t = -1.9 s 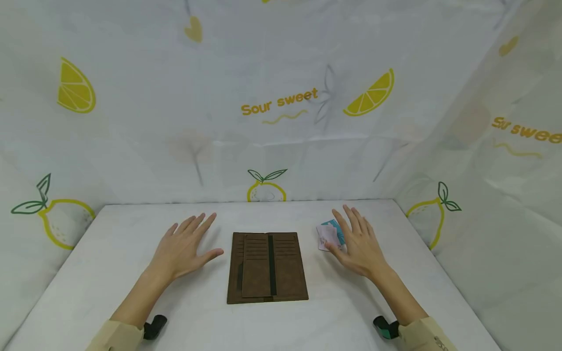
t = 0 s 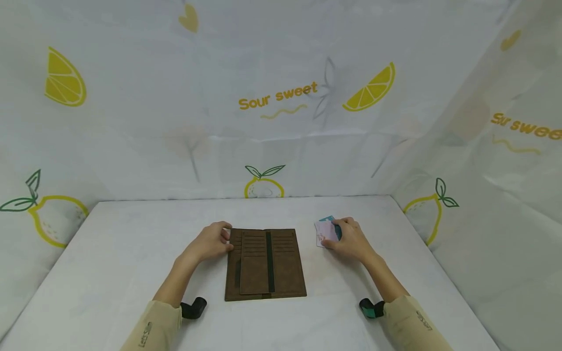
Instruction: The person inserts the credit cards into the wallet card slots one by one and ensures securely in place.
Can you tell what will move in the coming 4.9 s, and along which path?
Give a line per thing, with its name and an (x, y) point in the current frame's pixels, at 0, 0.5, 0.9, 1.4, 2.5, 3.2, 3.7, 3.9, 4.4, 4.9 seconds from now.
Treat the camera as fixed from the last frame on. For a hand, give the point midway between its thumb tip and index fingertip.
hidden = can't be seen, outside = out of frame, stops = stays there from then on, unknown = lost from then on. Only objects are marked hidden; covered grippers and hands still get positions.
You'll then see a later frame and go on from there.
pale pink floral card: (328, 232) (328, 232) (326, 234) (312, 226) (289, 231) (286, 239) (284, 241) stops
right hand: (335, 233) (337, 232) (339, 227) (326, 217) (302, 219) (297, 227) (295, 231) (295, 232) (296, 235) (297, 240)

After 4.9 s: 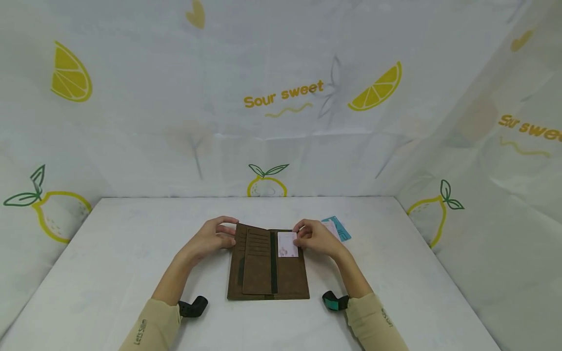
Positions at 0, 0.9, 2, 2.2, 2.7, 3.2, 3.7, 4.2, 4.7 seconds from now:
right hand: (300, 239) (300, 247) (303, 253) (302, 249) (315, 230) (335, 223) (338, 226) (338, 227) (337, 221)

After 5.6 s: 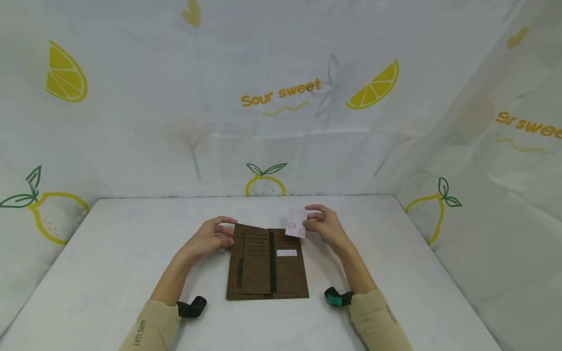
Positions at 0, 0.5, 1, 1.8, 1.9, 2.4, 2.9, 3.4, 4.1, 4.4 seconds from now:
pale pink floral card: (296, 223) (277, 229) (265, 236) (257, 238) (257, 238) (257, 240) (258, 243) (258, 246) (257, 249) (258, 251)
right hand: (311, 216) (292, 222) (281, 228) (273, 231) (271, 231) (271, 235) (273, 239) (273, 244) (272, 249) (272, 251)

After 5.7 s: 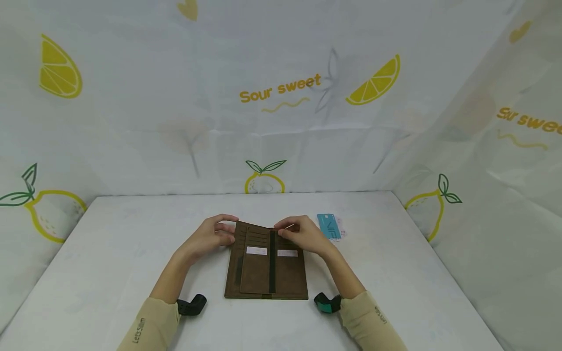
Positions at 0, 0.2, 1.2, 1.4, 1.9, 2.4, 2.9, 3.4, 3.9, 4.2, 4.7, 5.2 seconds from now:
teal blue card: (329, 226) (329, 226) (329, 226) (329, 226) (330, 226) (330, 226) (329, 225) (326, 225) (316, 224) (308, 224) (295, 227) (290, 230)
right hand: (284, 231) (301, 221) (330, 210) (334, 211) (336, 218) (337, 221) (336, 216) (334, 213) (327, 214) (321, 215) (307, 219) (302, 220)

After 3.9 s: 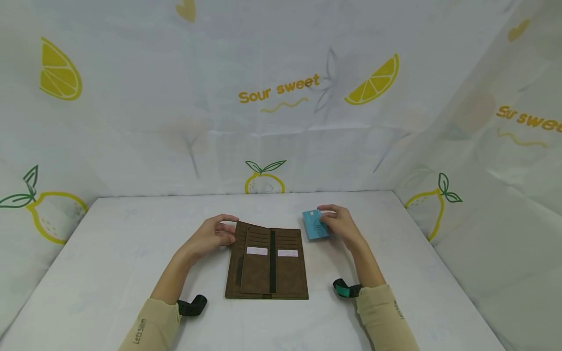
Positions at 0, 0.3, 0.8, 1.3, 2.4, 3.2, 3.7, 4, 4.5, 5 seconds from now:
teal blue card: (315, 224) (307, 223) (294, 227) (290, 229) (286, 234) (287, 238) stops
right hand: (327, 214) (321, 215) (307, 219) (302, 220) (299, 227) (299, 236) (299, 237) (300, 238) (301, 240) (301, 243)

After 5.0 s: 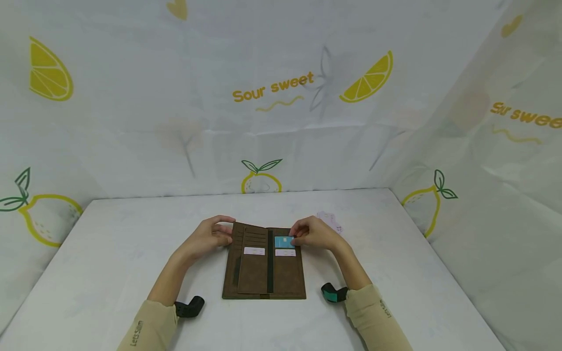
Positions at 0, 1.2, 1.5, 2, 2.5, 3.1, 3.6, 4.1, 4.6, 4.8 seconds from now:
pale pink floral card: (329, 222) (329, 222) (329, 222) (329, 223) (328, 224) (329, 225) (329, 228) (324, 223) (304, 223) (296, 223)
right hand: (298, 242) (298, 245) (298, 242) (309, 223) (332, 215) (335, 223) (338, 223) (335, 213) (318, 213) (311, 214)

